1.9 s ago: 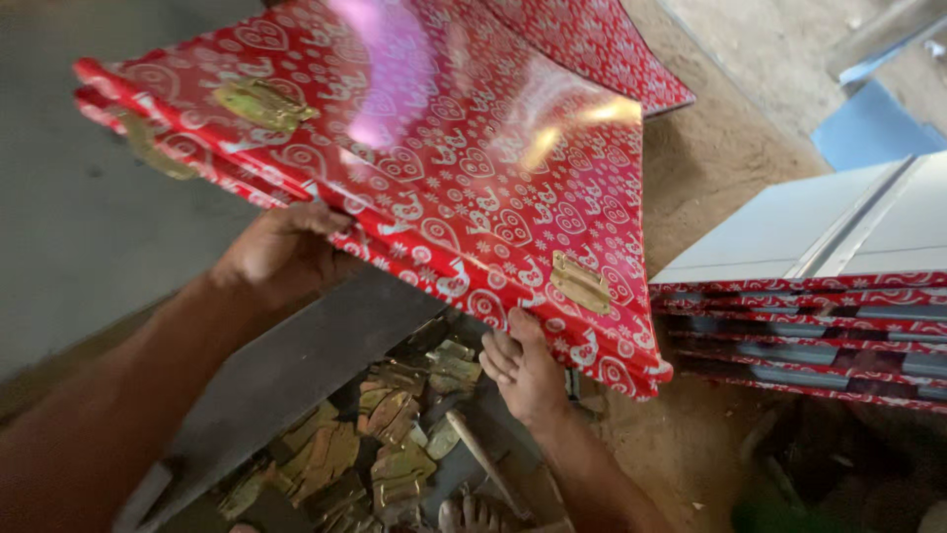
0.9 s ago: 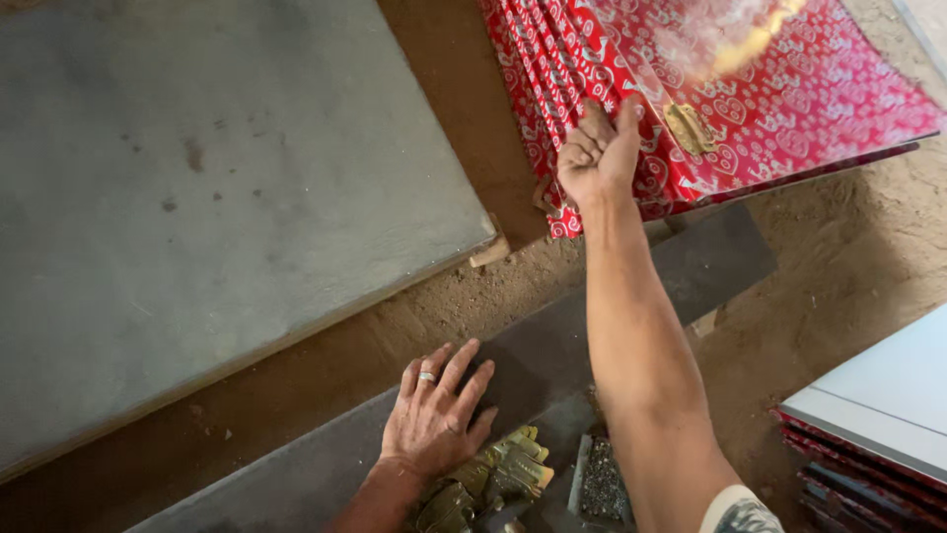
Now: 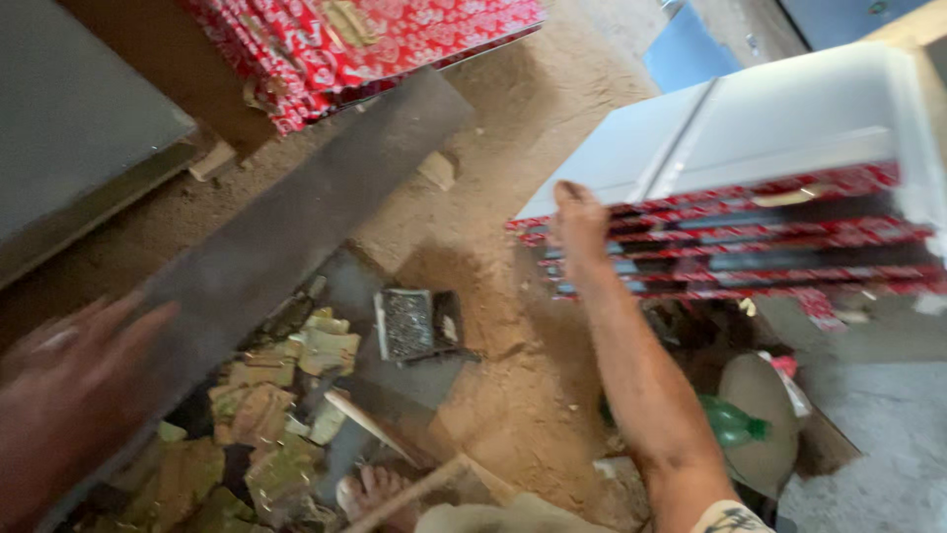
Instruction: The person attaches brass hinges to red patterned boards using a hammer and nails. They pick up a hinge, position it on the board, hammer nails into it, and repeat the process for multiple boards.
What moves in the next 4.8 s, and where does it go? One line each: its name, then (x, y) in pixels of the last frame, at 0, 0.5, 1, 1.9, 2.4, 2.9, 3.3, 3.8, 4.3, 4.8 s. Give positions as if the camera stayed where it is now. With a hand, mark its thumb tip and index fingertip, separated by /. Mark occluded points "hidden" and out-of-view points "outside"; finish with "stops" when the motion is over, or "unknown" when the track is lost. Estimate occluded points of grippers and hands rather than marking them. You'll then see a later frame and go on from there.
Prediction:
red patterned board with brass latch: (710, 141) (713, 147) (680, 116) (634, 70) (624, 82) (684, 210) (483, 237) hidden hidden outside
right hand: (554, 192)/(552, 188) (710, 155)/(705, 185) (687, 126)/(707, 133) (631, 113)/(646, 135) (630, 76)/(634, 91) (695, 263)/(696, 244) (559, 445)/(592, 383) (388, 510)/(386, 451) outside (238, 456)/(237, 414)

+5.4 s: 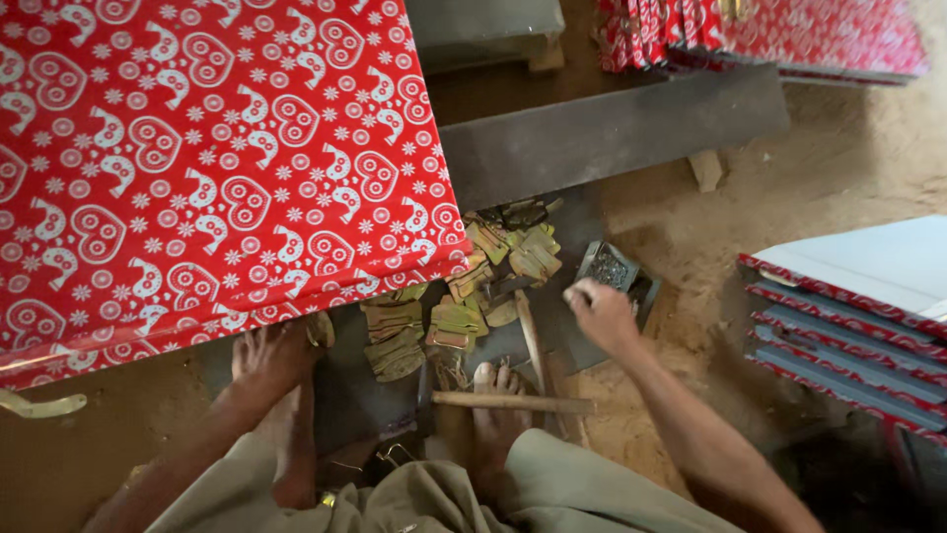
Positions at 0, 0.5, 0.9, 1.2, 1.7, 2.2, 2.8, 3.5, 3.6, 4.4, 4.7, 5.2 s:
red patterned board with brass latch: (207, 155) (207, 155) (207, 155) (207, 155) (207, 155) (207, 155) (207, 155) (207, 155) (207, 155) (207, 155) (163, 183) (121, 152)
brass hinge: (318, 330) (407, 303) (386, 224) (257, 182) (311, 187) (387, 205) (376, 204) (374, 203) (374, 203) (374, 203) (375, 203) (337, 103)
small nails: hidden hidden hidden (614, 290) (628, 291) (631, 293) (628, 294) (619, 293) (618, 293) (613, 286) (569, 287) (446, 250)
left hand: (322, 353)/(308, 319) (384, 310)/(388, 295) (355, 234)/(362, 215) (231, 188)/(229, 158) (339, 184)/(299, 169) (394, 243)/(403, 160) (375, 238)/(367, 198) (366, 224)/(351, 172) (343, 192)/(324, 145) (389, 268)/(375, 201) (377, 284)/(391, 235) (311, 225)/(353, 141)
right hand: (568, 294)/(572, 293) (590, 302)/(598, 280) (589, 301)/(591, 297) (617, 283)/(614, 279) (642, 267)/(636, 285) (638, 274)/(640, 291) (633, 278)/(635, 294) (627, 295)/(624, 287) (627, 293)/(623, 286) (620, 285)/(617, 279) (577, 284)/(569, 278) (450, 242)/(451, 237)

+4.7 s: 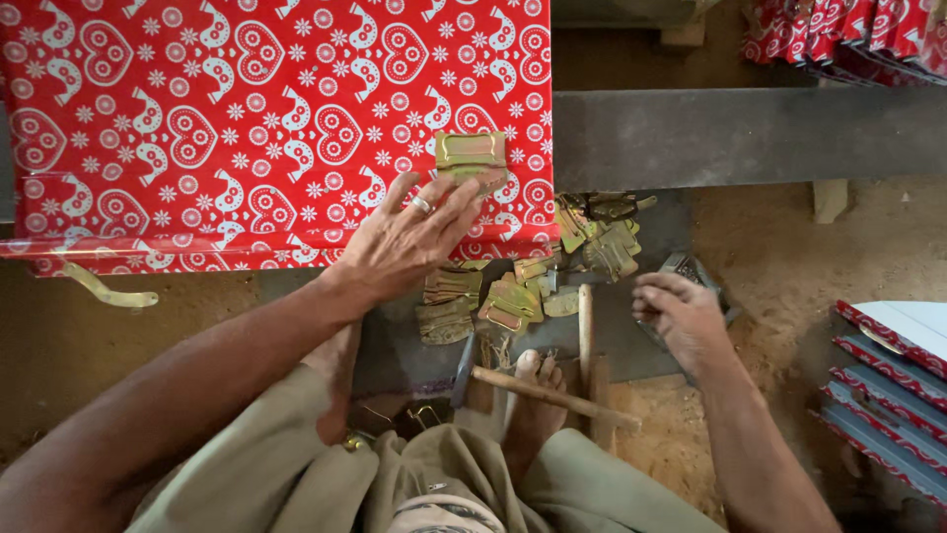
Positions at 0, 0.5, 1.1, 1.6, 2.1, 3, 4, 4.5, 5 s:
red patterned board with brass latch: (278, 96) (218, 46) (167, 47) (226, 95) (157, 15) stops
brass hinge: (471, 160) (485, 39) (478, 54) (463, 138) (476, 142) (479, 138) stops
hammer with wooden handle: (547, 395) (547, 395) (547, 395) (540, 383) (563, 255) (560, 202) (657, 228) (586, 235) (548, 213)
small nails: (641, 290) (526, 224) hidden hidden hidden hidden hidden hidden hidden
left hand: (449, 245)/(478, 198) (412, 174)/(485, 88) (425, 177)/(491, 104) (443, 217)/(469, 175) (467, 178)/(480, 164) (473, 171)/(479, 160) (472, 169)/(495, 153) stops
right hand: (650, 290)/(643, 281) (533, 217)/(535, 212) (530, 196)/(533, 174) (568, 399)/(579, 383) (599, 303)/(610, 300) (588, 251)/(607, 249) (597, 270)/(595, 257) (605, 256)/(605, 263) (589, 249)/(596, 243)

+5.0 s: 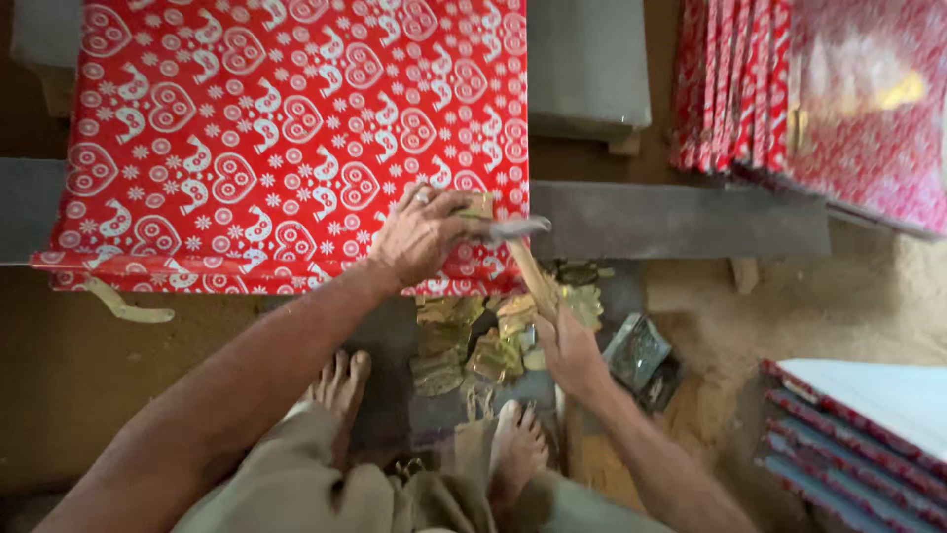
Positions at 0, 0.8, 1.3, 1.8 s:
hammer with wooden handle: (533, 278) (516, 436) stops
left hand: (465, 239)/(485, 230) (440, 237)/(438, 211) (442, 241)/(438, 215) (389, 275)/(413, 239)
right hand: (562, 311)/(567, 307) (538, 383)/(525, 377) (518, 385)/(509, 378) (504, 376)/(502, 380)

